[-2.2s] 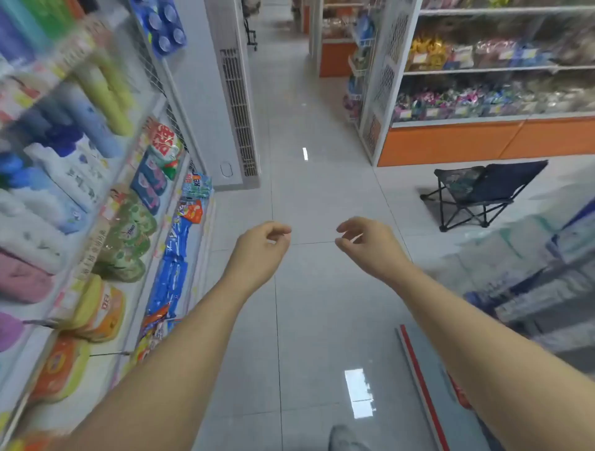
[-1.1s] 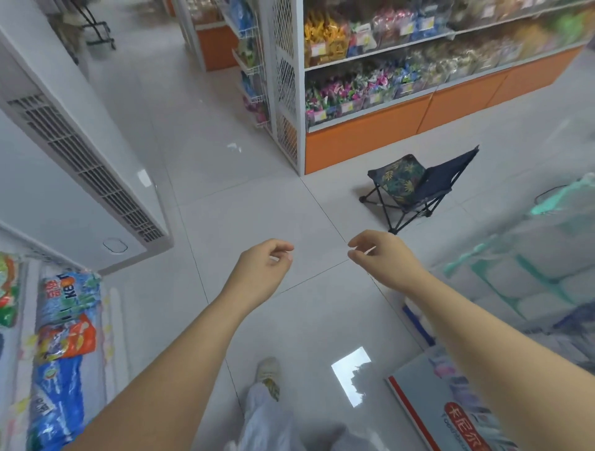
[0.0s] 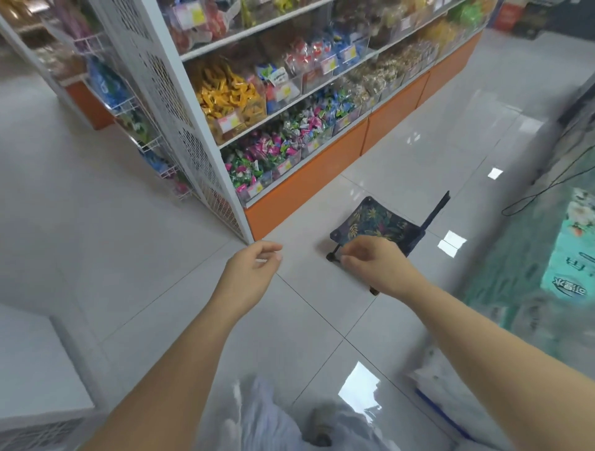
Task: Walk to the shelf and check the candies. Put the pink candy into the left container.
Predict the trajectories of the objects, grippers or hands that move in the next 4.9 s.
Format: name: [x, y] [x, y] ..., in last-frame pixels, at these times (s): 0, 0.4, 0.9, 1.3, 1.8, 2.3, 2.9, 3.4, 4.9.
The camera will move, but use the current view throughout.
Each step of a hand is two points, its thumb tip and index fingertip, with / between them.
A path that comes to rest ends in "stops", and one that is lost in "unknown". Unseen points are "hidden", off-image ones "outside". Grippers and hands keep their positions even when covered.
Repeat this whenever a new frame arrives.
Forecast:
left hand: [279, 251]/[285, 246] [266, 165]/[272, 161] [307, 105]/[311, 105] [310, 71]/[313, 70] [299, 57]/[302, 58] [304, 63]/[306, 67] [298, 109]/[300, 109] [300, 139]/[297, 132] [310, 129]/[305, 121]
right hand: [343, 255]/[341, 253] [318, 165]/[318, 166] [340, 108]/[338, 110] [338, 70]/[337, 73] [319, 54]/[317, 52] [314, 57]/[313, 61] [310, 106]/[308, 110] [304, 130]/[298, 126] [314, 122]/[307, 116]

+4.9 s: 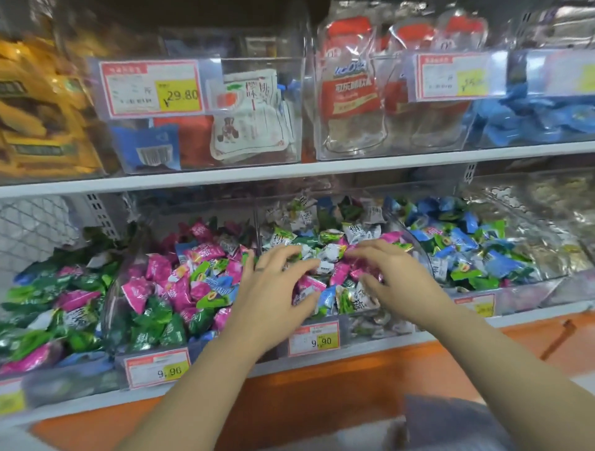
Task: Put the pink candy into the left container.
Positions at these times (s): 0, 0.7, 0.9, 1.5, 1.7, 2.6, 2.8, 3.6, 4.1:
pink wrapped candy: hidden [354, 269] [355, 263] [379, 225] [387, 234] [228, 247] [215, 263] hidden hidden
pink wrapped candy: [310, 285] [310, 285] [310, 285] hidden hidden [182, 261] hidden hidden hidden
pink wrapped candy: hidden hidden hidden hidden hidden hidden hidden [304, 276] [308, 246]
left hand: [321, 287]/[322, 255] [328, 286]/[312, 257] [326, 284]/[312, 257] [340, 267]/[334, 252] [356, 269]/[329, 257] [177, 259]/[172, 246] [173, 266]/[169, 241] [275, 269]/[287, 256] [292, 266]/[291, 227]
right hand: [357, 271]/[343, 245] [353, 273]/[337, 248] [352, 269]/[341, 244] [376, 228]/[379, 208] [384, 236]/[387, 215] [223, 244]/[222, 214] [240, 242]/[225, 212] [296, 276]/[288, 256] [321, 235]/[318, 231]

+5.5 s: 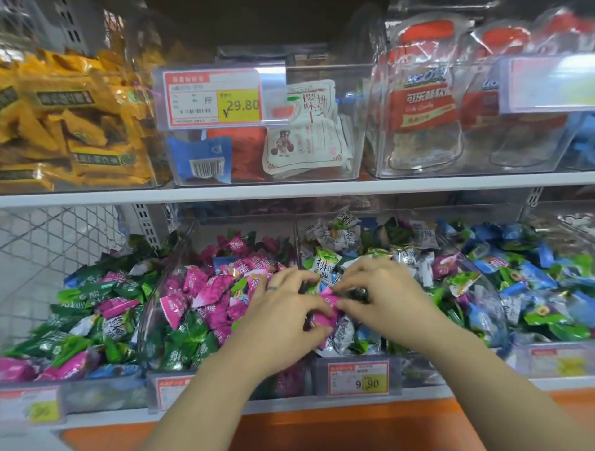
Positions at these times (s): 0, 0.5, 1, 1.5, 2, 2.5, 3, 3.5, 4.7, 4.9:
pink wrapped candy: [323, 316] [310, 280] hidden hidden hidden hidden hidden hidden hidden hidden
pink wrapped candy: [330, 299] [328, 302] [275, 262] hidden hidden hidden hidden hidden hidden hidden
pink wrapped candy: [444, 266] [444, 266] [444, 266] [444, 266] [445, 266] [446, 238] [331, 250] [280, 268] hidden hidden
pink wrapped candy: hidden hidden hidden hidden hidden hidden hidden [380, 263] [260, 248] [246, 252]
left hand: [339, 322]/[340, 305] [307, 266]/[316, 270] [235, 285]/[229, 250] [291, 271]/[303, 252] [346, 278]/[355, 269] [355, 275]/[364, 258] [344, 252]/[352, 232] [287, 272]/[284, 244] [271, 249]/[253, 216] [251, 251]/[234, 228]
right hand: [329, 295]/[324, 280] [330, 292]/[329, 290] [287, 262]/[282, 260] [337, 267]/[328, 243] [453, 274]/[447, 250] [463, 234]/[460, 236] [396, 253]/[387, 253] [381, 266]/[374, 244] [373, 253]/[366, 247] [378, 261]/[370, 250]

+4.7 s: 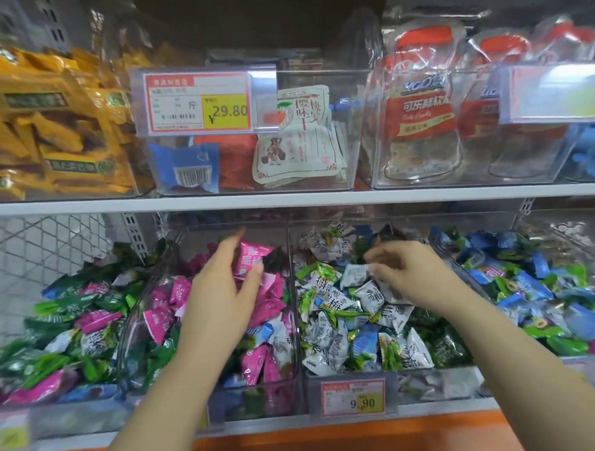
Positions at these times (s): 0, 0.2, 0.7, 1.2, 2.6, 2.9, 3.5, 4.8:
pink wrapped candy: [251, 259] [236, 263] hidden hidden hidden hidden hidden hidden
pink wrapped candy: hidden hidden hidden [369, 276] [386, 287] [390, 289] [378, 282] [278, 271]
pink wrapped candy: hidden hidden hidden hidden hidden [459, 310] [457, 302] [301, 278]
left hand: [263, 261]/[243, 226] [242, 263]/[224, 237] [271, 268]/[272, 247] [337, 299]/[345, 273] [402, 294]/[405, 263] [409, 294]/[414, 268] [394, 293]/[395, 259] [318, 287]/[300, 237]
right hand: [368, 264]/[361, 257] [373, 272]/[365, 260] [345, 270]/[340, 273] [377, 278]/[372, 267] [478, 322]/[469, 294] [444, 324]/[429, 275] [463, 293]/[441, 283] [314, 269]/[315, 271]

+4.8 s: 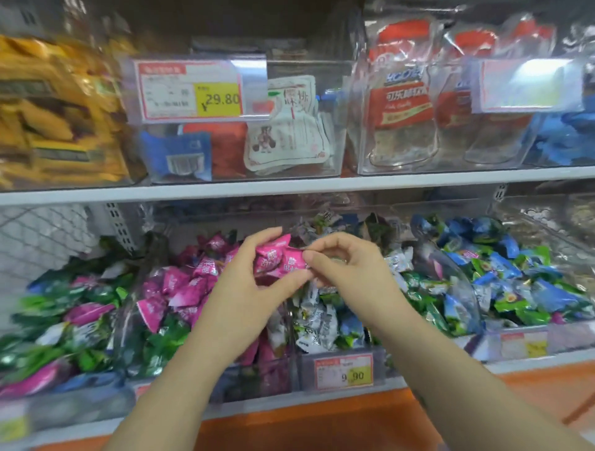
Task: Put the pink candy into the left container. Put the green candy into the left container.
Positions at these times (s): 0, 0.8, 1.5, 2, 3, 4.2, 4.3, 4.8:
green wrapped candy: hidden hidden hidden hidden hidden [328, 245] [300, 235] [264, 234]
left hand: [310, 268]/[291, 222] [229, 255]/[220, 223] [294, 260]/[295, 244] [302, 258]/[303, 240] [302, 260]/[305, 242] [329, 257]/[328, 231] [308, 246]/[305, 224] [271, 236]/[262, 217]
right hand: [304, 253]/[305, 255] [325, 261]/[318, 245] [336, 286]/[329, 262] [369, 246]/[372, 222] [365, 246]/[352, 224] [346, 240]/[339, 230] [340, 265]/[330, 246] [356, 254]/[364, 247]

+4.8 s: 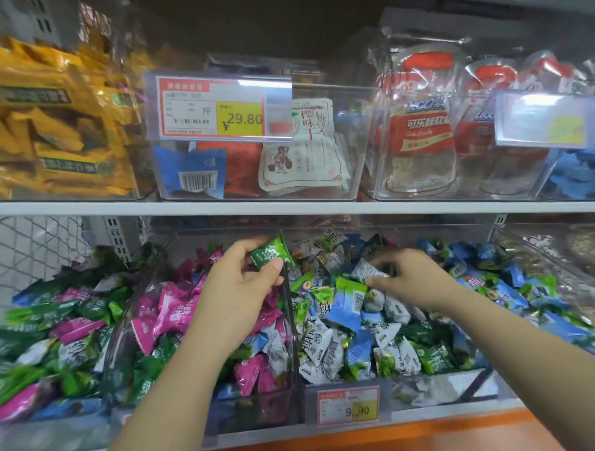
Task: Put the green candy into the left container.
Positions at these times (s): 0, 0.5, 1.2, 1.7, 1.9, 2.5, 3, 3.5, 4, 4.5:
green wrapped candy: [271, 254] [273, 261] [342, 293] [387, 296] [373, 287] [356, 291] [346, 283] [148, 298] [24, 315] hidden
dark green wrapped candy: hidden hidden [382, 297] [418, 304] [402, 291] [386, 295] [376, 286] [182, 298] [76, 301] hidden
green wrapped candy: hidden hidden hidden [431, 336] [431, 336] [427, 339] [429, 294] [250, 312] hidden hidden
left hand: [279, 257]/[269, 236] [283, 263]/[277, 240] [390, 304]/[361, 259] [420, 315]/[411, 273] [409, 308]/[394, 263] [385, 307]/[373, 269] [379, 299]/[366, 258] [191, 310]/[171, 264] [40, 321]/[21, 287] [106, 301]/[116, 267]
right hand: [363, 277]/[369, 270] [335, 278]/[333, 268] [384, 292]/[388, 293] [446, 325]/[437, 302] [432, 342]/[420, 296] [416, 354]/[408, 330] [419, 299]/[425, 280] [249, 312]/[252, 292] [89, 285]/[86, 244] [210, 309]/[187, 301]

